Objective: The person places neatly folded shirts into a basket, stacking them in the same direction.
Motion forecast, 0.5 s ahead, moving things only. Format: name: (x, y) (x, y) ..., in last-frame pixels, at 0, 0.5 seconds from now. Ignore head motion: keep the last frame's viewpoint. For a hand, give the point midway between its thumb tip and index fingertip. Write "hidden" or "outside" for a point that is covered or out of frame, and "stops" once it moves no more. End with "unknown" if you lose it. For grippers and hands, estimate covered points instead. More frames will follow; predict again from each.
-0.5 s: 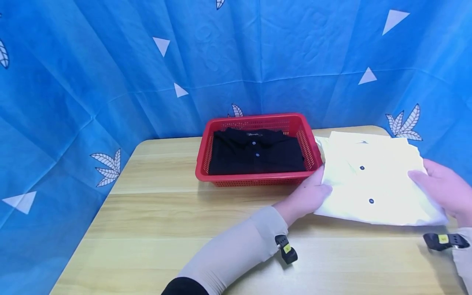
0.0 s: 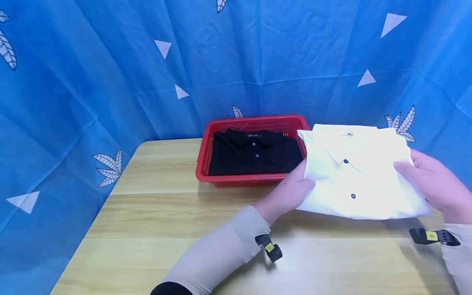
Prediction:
folded white collared shirt: (355, 174) (328, 162)
left hand: (312, 165) (279, 154)
right hand: (390, 158) (363, 142)

